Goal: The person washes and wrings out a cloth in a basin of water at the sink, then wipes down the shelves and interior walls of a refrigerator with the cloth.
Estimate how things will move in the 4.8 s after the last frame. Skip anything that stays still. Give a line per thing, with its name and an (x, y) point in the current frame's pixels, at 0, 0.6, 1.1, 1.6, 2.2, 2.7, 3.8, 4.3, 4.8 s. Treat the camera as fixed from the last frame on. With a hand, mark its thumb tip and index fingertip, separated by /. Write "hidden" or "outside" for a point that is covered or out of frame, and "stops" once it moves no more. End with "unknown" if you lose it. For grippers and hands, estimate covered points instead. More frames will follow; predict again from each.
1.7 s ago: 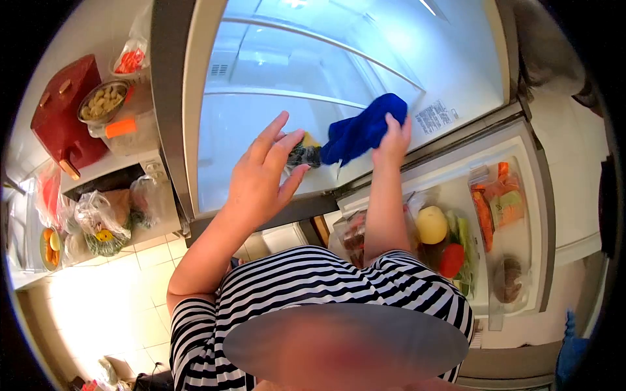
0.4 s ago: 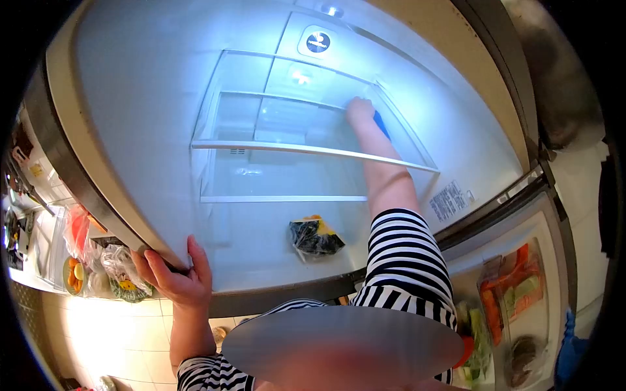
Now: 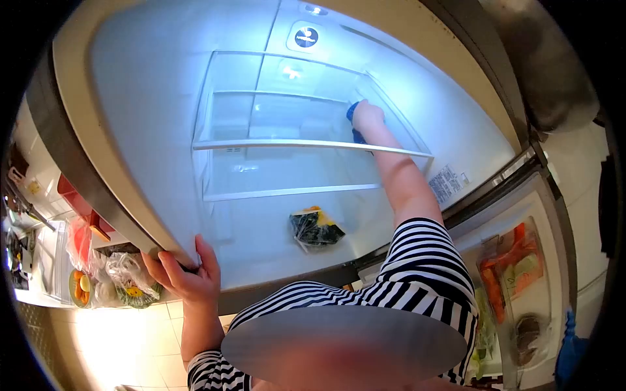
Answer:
blue cloth: (355, 119) (368, 108) (381, 129) (381, 168) (357, 272) (346, 261) (391, 180) (342, 140) (373, 175)
left hand: (196, 236)/(157, 246) (192, 239)/(155, 250) (196, 234)/(157, 241) (270, 269)/(256, 277) (326, 287)/(327, 274) (327, 268)/(326, 251) (401, 172)/(407, 167) (369, 144)/(363, 141) (394, 199)/(402, 197)
right hand: (360, 114)/(364, 105) (344, 97)/(347, 96) (361, 119)/(363, 120) (392, 163)/(398, 158) (385, 256)/(381, 249) (371, 252)/(366, 243) (374, 283)/(371, 272) (378, 287)/(377, 271) (383, 295)/(381, 279)

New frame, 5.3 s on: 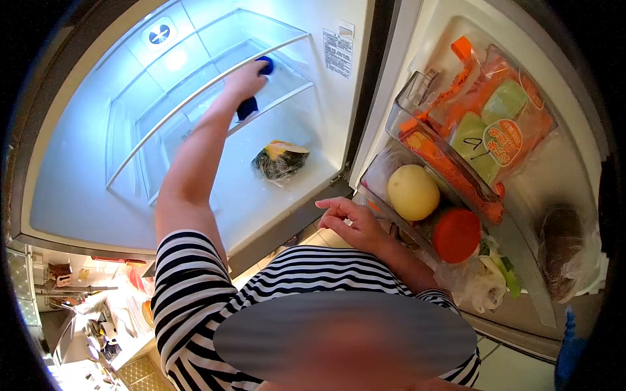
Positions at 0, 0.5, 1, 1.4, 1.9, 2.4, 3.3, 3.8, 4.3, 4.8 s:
blue cloth: (252, 93) (276, 86) (271, 88) (256, 64) (249, 57) stops
left hand: (263, 73)/(265, 61) (280, 59)/(288, 49) (277, 61)/(287, 54) (246, 43)/(255, 33) (235, 35)/(240, 26) (239, 36)/(245, 28) stops
right hand: (328, 218)/(320, 201) (329, 216)/(323, 199) (318, 212)/(312, 192) (321, 198)/(319, 181) (324, 193)/(324, 183) (321, 197)/(321, 180) (323, 197)/(322, 179) (321, 197)/(322, 175) (320, 199)/(323, 169) (321, 201)/(322, 169)

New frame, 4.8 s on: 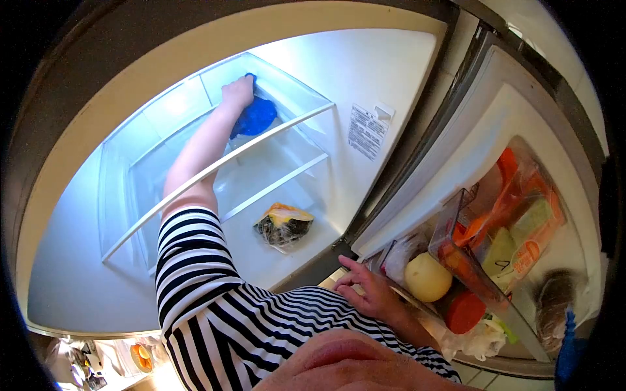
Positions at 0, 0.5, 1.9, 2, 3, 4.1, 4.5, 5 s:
blue cloth: (255, 112) (254, 110) (316, 149) (339, 183) (333, 254) (312, 185) (291, 156) (311, 172)
glass shelf with white trim: (223, 160) (223, 160) (223, 160) (223, 160) (223, 160) (208, 171) (218, 183) (229, 194)
left hand: (247, 86)/(249, 80) (258, 114)/(241, 95) (305, 152)/(319, 139) (323, 184)/(340, 171) (331, 270)/(329, 239) (255, 188)/(249, 167) (260, 200)/(257, 181) (270, 215)/(263, 191)
right hand: (341, 288)/(342, 256) (343, 290)/(343, 259) (335, 291)/(327, 266) (327, 295)/(320, 266) (334, 245)/(316, 241) (341, 184)/(316, 170) (321, 148)/(301, 132) (337, 170)/(315, 151)

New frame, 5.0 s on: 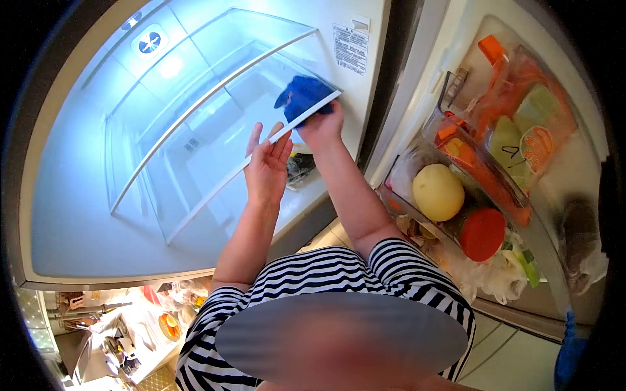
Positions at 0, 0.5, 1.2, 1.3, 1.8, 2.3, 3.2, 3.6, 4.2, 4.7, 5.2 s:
blue cloth: (305, 98) (317, 125) (334, 170) (328, 183) (330, 186) (330, 162) (336, 122) (300, 108) (283, 117) (308, 92) (290, 92)
glass shelf with white trim: (225, 127) (227, 129) (225, 131) (223, 131) (223, 131) (238, 152) (250, 164) (238, 154) (223, 155) (225, 146) (223, 146)
left hand: (266, 140)/(260, 122) (270, 143)/(262, 125) (293, 154)/(281, 134) (312, 177)/(309, 155) (262, 163)/(262, 151) (258, 188)/(242, 162) (272, 208)/(254, 175) (259, 194)/(244, 163) (250, 191)/(237, 159) (246, 183)/(237, 152) unknown
right hand: (331, 93)/(307, 77) (345, 116)/(320, 95) (339, 155)/(324, 149) (324, 172)/(312, 168) (326, 185)/(324, 175) (354, 139)/(336, 138) (369, 113)/(351, 101) (315, 88)/(308, 96) (286, 100)/(285, 96) (292, 105)/(297, 93) (284, 79)/(283, 73)

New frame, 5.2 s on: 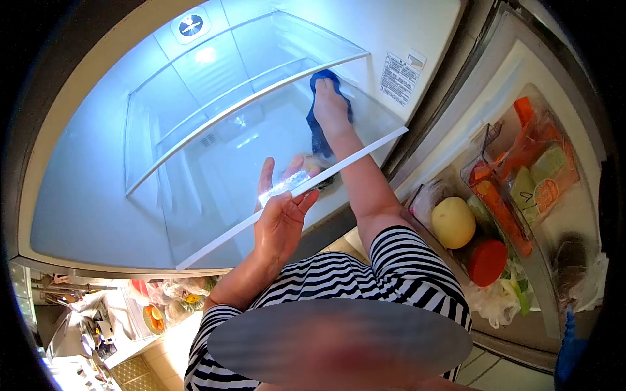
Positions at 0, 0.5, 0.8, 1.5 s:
blue cloth: (325, 106) (294, 148) (321, 152) (319, 181)
glass shelf with white trim: (264, 148) (261, 148) (237, 147) (230, 117)
right hand: (321, 92)/(320, 86) (302, 137)/(300, 135) (328, 144)/(321, 137) (348, 159)/(331, 157)

